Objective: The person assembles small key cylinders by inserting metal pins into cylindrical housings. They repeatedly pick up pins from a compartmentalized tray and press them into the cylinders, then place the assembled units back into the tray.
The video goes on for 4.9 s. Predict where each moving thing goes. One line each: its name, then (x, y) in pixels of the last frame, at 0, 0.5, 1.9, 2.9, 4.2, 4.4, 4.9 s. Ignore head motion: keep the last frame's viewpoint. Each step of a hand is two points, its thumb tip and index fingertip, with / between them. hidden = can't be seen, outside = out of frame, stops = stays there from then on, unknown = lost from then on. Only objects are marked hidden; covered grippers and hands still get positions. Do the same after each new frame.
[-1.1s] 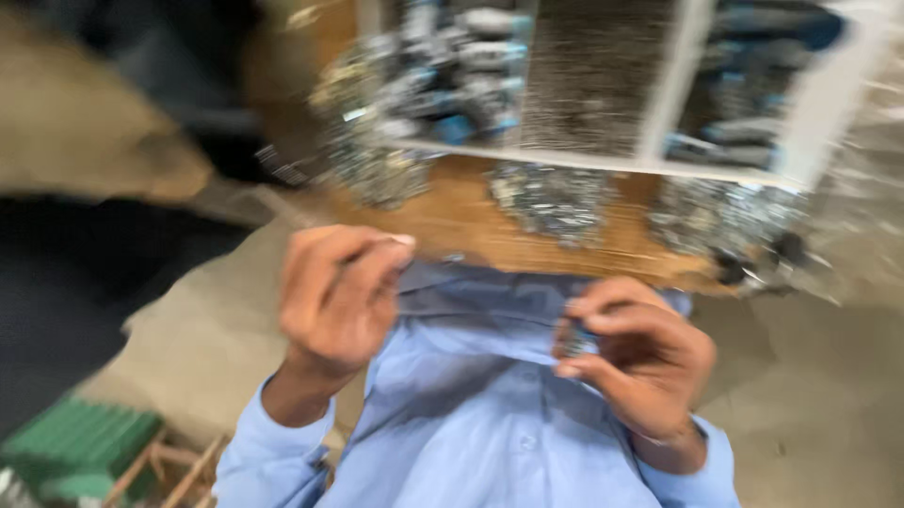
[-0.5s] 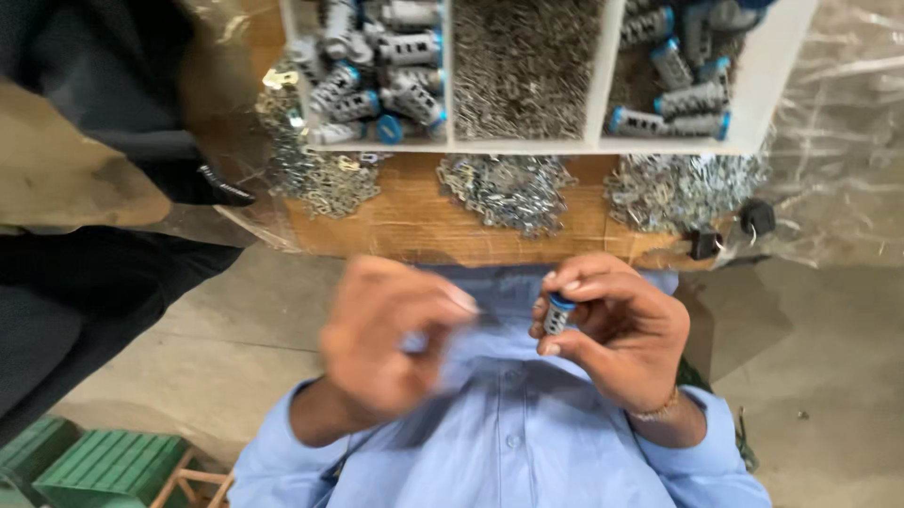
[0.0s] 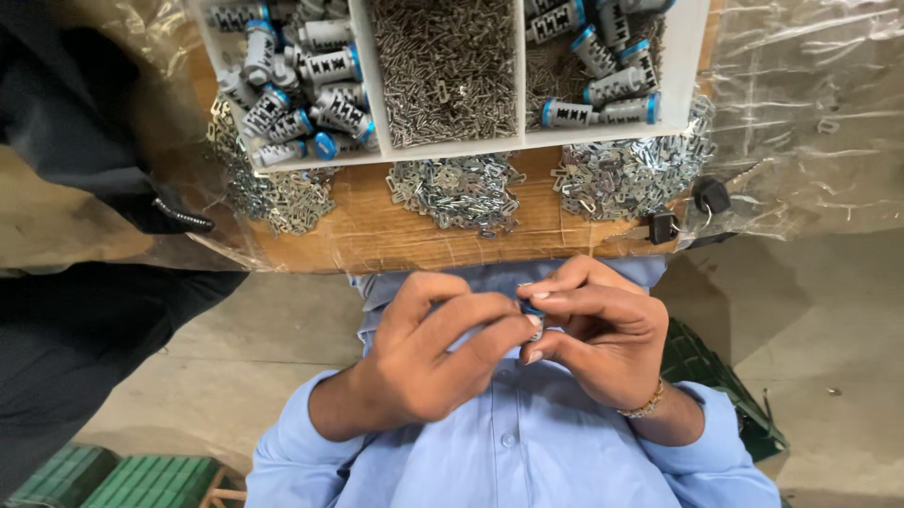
grey key cylinder with blue cap: (533, 319) (572, 342) (536, 318) (561, 315) (563, 319) (558, 327) (552, 316)
small flat metal wafer pin: hidden hidden hidden hidden hidden (465, 266) (434, 266)
left hand: (501, 334)/(521, 319) (543, 336)/(530, 300) (521, 349)/(530, 323) (518, 344)/(541, 329) (479, 275)/(484, 249) (459, 280)/(471, 263) (443, 295)/(442, 284)
right hand: (529, 344)/(540, 303) (562, 370)/(575, 318) (536, 357)/(545, 315) (551, 345)/(563, 298) (557, 348)/(571, 298) (550, 353)/(564, 304) (544, 339)/(561, 292)

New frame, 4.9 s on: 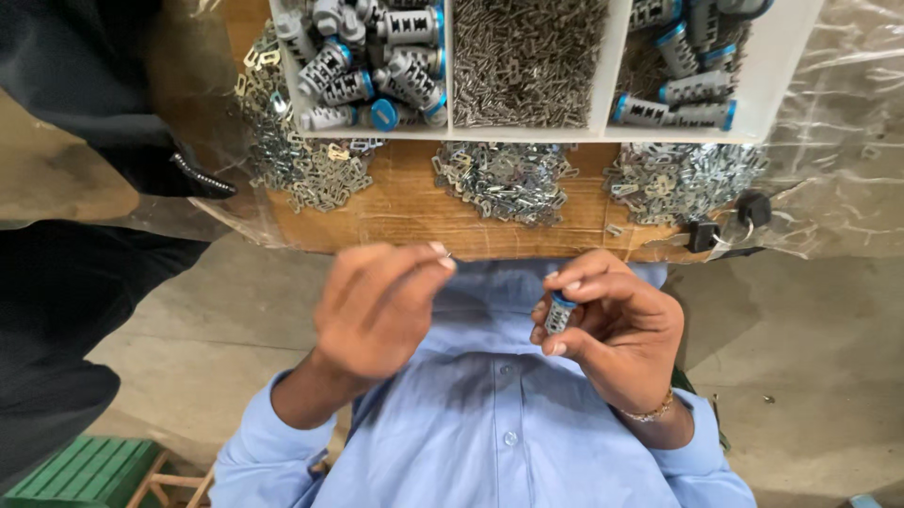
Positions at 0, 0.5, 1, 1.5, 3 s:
grey key cylinder with blue cap: (558, 315) (528, 328) (563, 329) (546, 314) (554, 356)
left hand: (452, 286)/(456, 274) (503, 358)/(517, 336) (469, 259)/(496, 248) (510, 344)/(529, 329) (551, 373)/(572, 335)
right hand: (547, 337)/(570, 291) (531, 351)/(533, 315) (553, 353)/(570, 306) (545, 339)/(552, 293) (555, 383)/(557, 340)

